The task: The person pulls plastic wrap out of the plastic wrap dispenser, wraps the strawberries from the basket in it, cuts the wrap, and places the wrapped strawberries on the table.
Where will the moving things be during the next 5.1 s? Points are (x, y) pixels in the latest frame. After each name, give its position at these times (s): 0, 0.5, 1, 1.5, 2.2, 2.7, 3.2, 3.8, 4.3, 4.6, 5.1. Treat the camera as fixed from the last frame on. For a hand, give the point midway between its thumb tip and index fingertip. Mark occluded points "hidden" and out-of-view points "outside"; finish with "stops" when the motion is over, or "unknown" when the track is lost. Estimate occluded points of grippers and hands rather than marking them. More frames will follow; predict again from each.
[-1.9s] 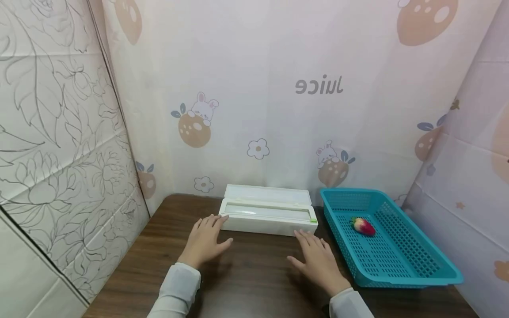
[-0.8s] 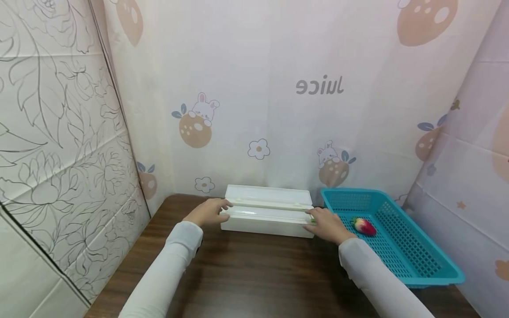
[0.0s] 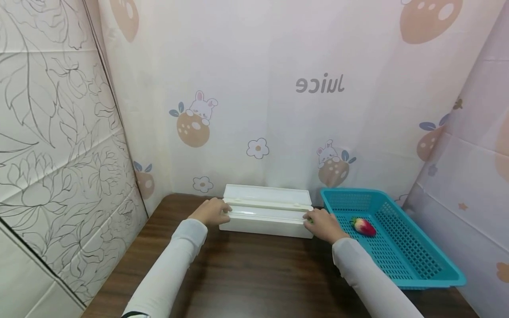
clear plastic wrap sheet: hidden hidden hidden hidden (268, 212) (267, 211) (267, 212) (267, 208) (268, 204) (268, 201) (269, 197)
left hand: (237, 216) (238, 216) (238, 214) (237, 211) (238, 207) (239, 204) (241, 209) (239, 199) (239, 191) (239, 186) (239, 179)
right hand: (312, 223) (313, 222) (313, 221) (314, 219) (314, 214) (312, 213) (311, 214) (315, 204) (316, 198) (318, 194) (320, 186)

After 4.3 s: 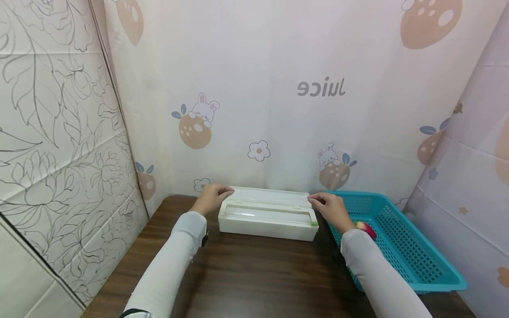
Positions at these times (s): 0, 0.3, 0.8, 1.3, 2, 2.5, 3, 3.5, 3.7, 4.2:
clear plastic wrap sheet: (269, 206) (269, 203) (270, 199) (270, 196) (271, 192) (271, 189) (272, 187) (273, 183) stops
left hand: (240, 192) (240, 188) (240, 181) (238, 175) (238, 167) (239, 163) (238, 156) (238, 151) (236, 148) (237, 141)
right hand: (317, 200) (319, 196) (322, 189) (322, 182) (326, 174) (328, 169) (330, 164) (333, 158) (332, 156) (336, 149)

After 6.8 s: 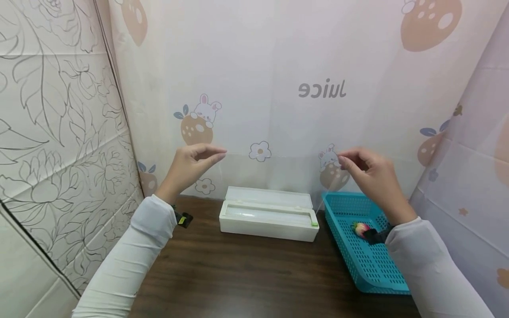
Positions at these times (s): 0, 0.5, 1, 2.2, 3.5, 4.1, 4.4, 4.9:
clear plastic wrap sheet: (275, 184) (275, 196) (274, 219) (269, 261) (262, 276) stops
left hand: (230, 155) (229, 174) (233, 200) (235, 284) (221, 290) (232, 256) (237, 258) (231, 260)
right hand: (349, 159) (351, 179) (346, 207) (328, 289) outside (314, 276) (311, 272) (318, 280)

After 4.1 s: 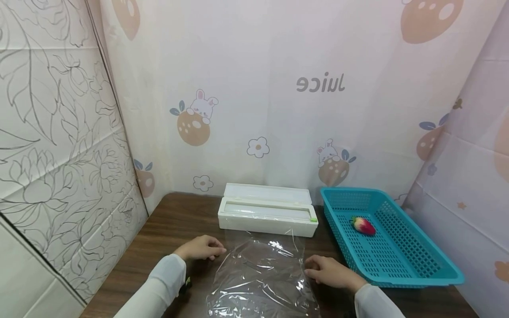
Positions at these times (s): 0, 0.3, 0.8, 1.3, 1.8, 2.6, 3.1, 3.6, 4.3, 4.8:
left hand: (231, 253) (237, 255) (230, 257) (229, 257) (232, 243) (249, 257) (253, 261) (253, 262) (248, 262) (246, 263)
right hand: (313, 272) (310, 267) (317, 275) (317, 277) (320, 264) (356, 226) (375, 217) (371, 222) (365, 228) (364, 235)

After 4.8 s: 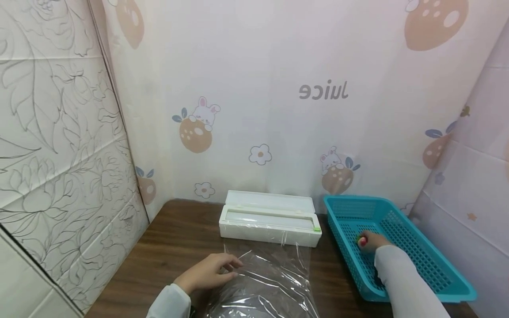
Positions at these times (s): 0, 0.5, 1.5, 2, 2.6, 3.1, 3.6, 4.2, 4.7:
red strawberry: (363, 241) (367, 238) (359, 212) (330, 219) (290, 252) (268, 290) (264, 303) stops
right hand: (369, 245) (374, 242) (362, 212) (329, 220) (290, 254) (272, 291) (268, 308) stops

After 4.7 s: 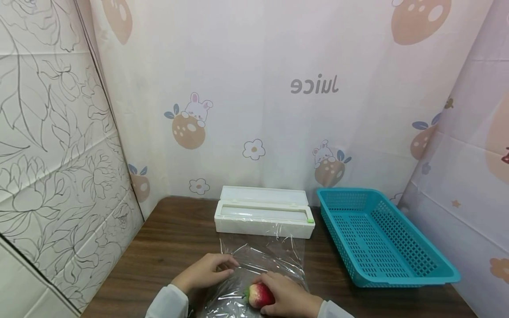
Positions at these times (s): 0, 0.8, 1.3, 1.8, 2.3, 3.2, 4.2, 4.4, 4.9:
red strawberry: (260, 296) (262, 297) (262, 297) (262, 297) (262, 297) (262, 297) (264, 282) stops
left hand: (244, 272) (235, 304) outside outside outside (239, 301) (241, 271) stops
right hand: (263, 301) outside outside outside outside (300, 306) (299, 287) (299, 286) (295, 286)

